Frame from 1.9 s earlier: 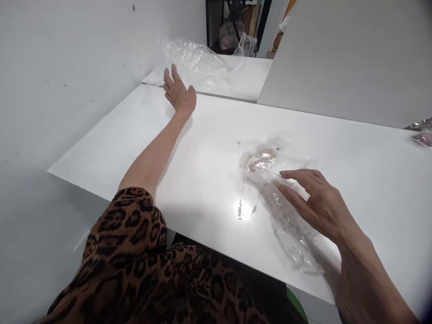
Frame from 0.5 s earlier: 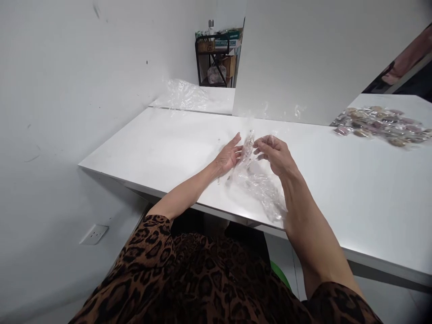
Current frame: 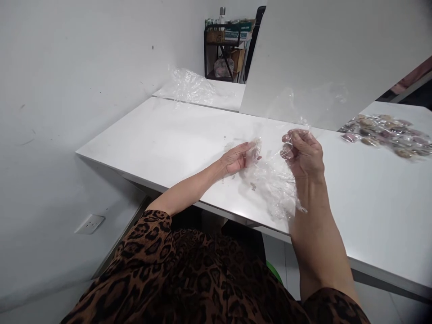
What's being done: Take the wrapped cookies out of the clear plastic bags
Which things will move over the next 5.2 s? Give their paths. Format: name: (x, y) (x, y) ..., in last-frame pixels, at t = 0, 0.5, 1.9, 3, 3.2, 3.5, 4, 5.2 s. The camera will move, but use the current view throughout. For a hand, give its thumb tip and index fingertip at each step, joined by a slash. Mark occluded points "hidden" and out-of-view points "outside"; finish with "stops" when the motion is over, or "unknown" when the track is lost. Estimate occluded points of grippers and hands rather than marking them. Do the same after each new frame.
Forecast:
clear plastic bag: (278, 176) (294, 170) hidden (324, 168) (323, 164) (334, 139) (291, 58) (168, 113)
wrapped dark red cookie: hidden (252, 161) (282, 178) stops
wrapped yellow cookie: hidden hidden hidden (231, 164) (238, 164) (254, 164) (283, 163) (267, 162)
left hand: (255, 143)/(255, 145) (256, 147)/(255, 149) (250, 167)/(272, 157) (229, 165)/(236, 161) (272, 168)/(270, 148) (314, 136)/(309, 141) (273, 46)/(268, 58) (217, 98)/(213, 98)
right hand: (290, 131)/(292, 136) (319, 137)/(325, 127) unknown

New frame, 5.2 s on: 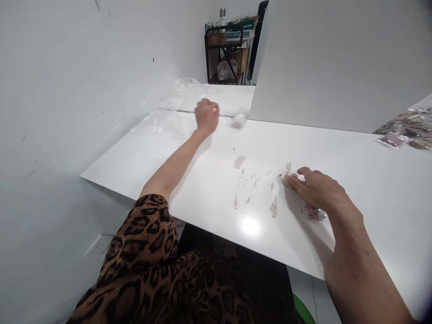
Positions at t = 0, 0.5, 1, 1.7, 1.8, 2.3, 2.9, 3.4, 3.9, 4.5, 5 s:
clear plastic bag: (240, 119) (242, 112) (247, 122) (287, 177) (289, 177) (278, 162) (290, 163) (294, 176) (287, 168) (289, 196) (287, 218)
wrapped yellow cookie: (287, 179) (268, 184) stops
wrapped pink cookie: hidden hidden hidden hidden hidden (273, 151) hidden hidden hidden (248, 156) hidden
left hand: (223, 107)/(218, 108) (246, 126)/(242, 118) (243, 136)/(241, 121) (266, 177)/(280, 174) (266, 175)/(274, 174) (280, 171)/(270, 157) (265, 156)/(269, 161) (264, 167)/(273, 168) (279, 185)/(259, 153) (237, 142)/(246, 145) (264, 160)/(269, 164)
right hand: (288, 176)/(294, 178) (300, 180)/(309, 191) (296, 155)/(293, 163) (286, 158)/(279, 162) (283, 163)/(278, 165) (293, 159)/(299, 162) (342, 149)/(338, 154) (345, 151)/(340, 172) (326, 146)/(308, 150) (272, 178)/(277, 167) (276, 176)/(276, 169)

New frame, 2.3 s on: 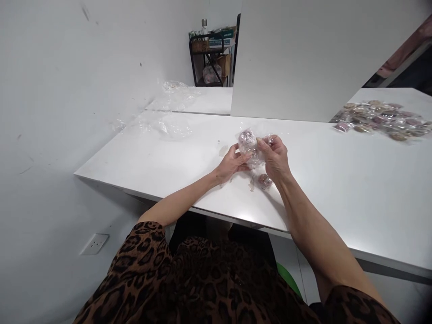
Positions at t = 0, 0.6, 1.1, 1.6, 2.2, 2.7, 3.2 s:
clear plastic bag: (251, 146) (259, 146) (262, 156) (256, 151) (258, 172) (255, 188) (279, 175)
wrapped pink cookie: (246, 137) hidden hidden hidden (229, 145) hidden hidden
left hand: (252, 152)/(246, 143) (240, 141)/(246, 147) (242, 152)/(249, 153) (251, 162)/(237, 141) (219, 132)/(227, 136) (239, 144)/(245, 149) (235, 144)/(242, 146)
right hand: (259, 140)/(266, 143) (290, 128)/(289, 133) (290, 129)/(292, 146) (282, 128)/(273, 135) (246, 157)/(250, 149) (246, 153)/(248, 149) (291, 130)/(289, 134)

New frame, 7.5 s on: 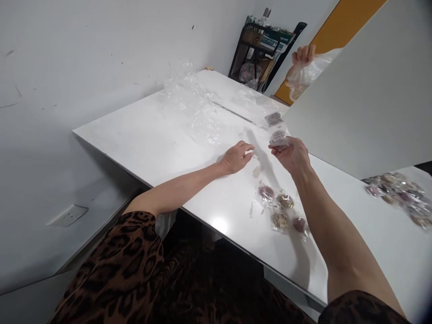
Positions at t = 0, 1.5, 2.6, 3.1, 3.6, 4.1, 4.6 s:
clear plastic bag: (277, 131) (340, 196) (338, 211) (332, 250) (336, 258) (320, 230) (292, 219)
wrapped brown square cookie: (273, 119) hidden hidden (326, 186) (328, 182) (329, 178) hidden
left hand: (253, 154)/(256, 152) (320, 148)/(322, 155) (286, 220)/(292, 220) (332, 205)/(315, 153) (330, 167)/(313, 164) (315, 162)/(292, 168) (332, 173)/(323, 175)
right hand: (285, 134)/(278, 138) (339, 182)/(311, 175) (334, 177)/(336, 180) (323, 185)/(314, 190) unknown

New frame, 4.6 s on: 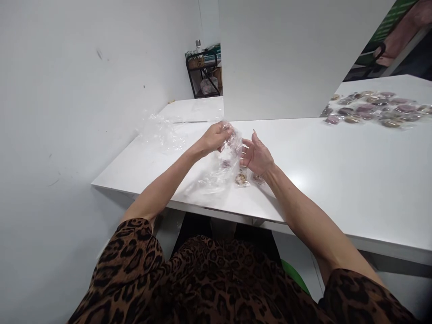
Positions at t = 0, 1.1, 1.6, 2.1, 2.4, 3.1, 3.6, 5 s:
clear plastic bag: (217, 171) (235, 108) (227, 133) (223, 138) (221, 141) (231, 113) (230, 78) (182, 88)
wrapped pink cookie: hidden (234, 152) (236, 162) (238, 172) stops
wrapped brown square cookie: hidden (245, 137) (240, 142) (234, 147) (231, 150) stops
left hand: (236, 130)/(232, 134) (231, 80)/(239, 71) (245, 71)/(243, 83) unknown
right hand: (252, 128)/(237, 140) (261, 133)/(248, 138) (244, 141)/(246, 142) (244, 138)/(247, 128) (266, 128)/(268, 133) (284, 145)/(290, 139) (253, 131)/(255, 131) (261, 143)/(265, 137)

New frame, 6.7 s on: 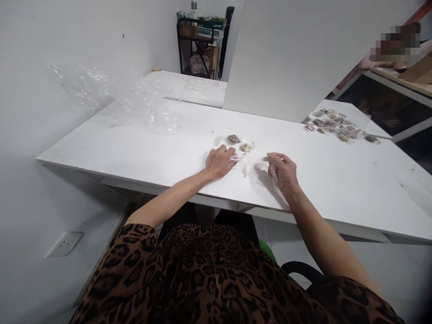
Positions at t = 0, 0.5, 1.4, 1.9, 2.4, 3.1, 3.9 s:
wrapped dark red cookie: (273, 167) (281, 171) (276, 166) (274, 163) hidden hidden hidden
wrapped yellow cookie: (246, 147) (246, 147) (246, 147) (246, 147) (246, 147) (241, 137) (245, 157)
wrapped golden cookie: hidden (267, 161) (248, 146) (273, 156) hidden hidden hidden
wrapped pink cookie: hidden (244, 162) (231, 149) (235, 147) (239, 144) (213, 131) (219, 131)
wrapped pink cookie: (236, 158) (248, 163) (237, 149) (239, 149) (242, 150) (218, 141) (221, 143)
wrapped brown square cookie: (233, 140) (233, 140) (233, 140) (233, 140) (233, 140) (233, 140) (244, 156)
left hand: (236, 161)/(233, 153) (256, 168)/(256, 155) (251, 150)/(244, 149) (245, 142)/(243, 151) (252, 142)/(247, 152) (199, 117)/(221, 129) (207, 116)/(226, 131)
right hand: (267, 155)/(271, 157) (267, 151)/(268, 159) (260, 131)/(251, 146) (268, 150)/(273, 158) (302, 119)/(303, 123) (236, 143)/(247, 141) (244, 159)/(245, 150)

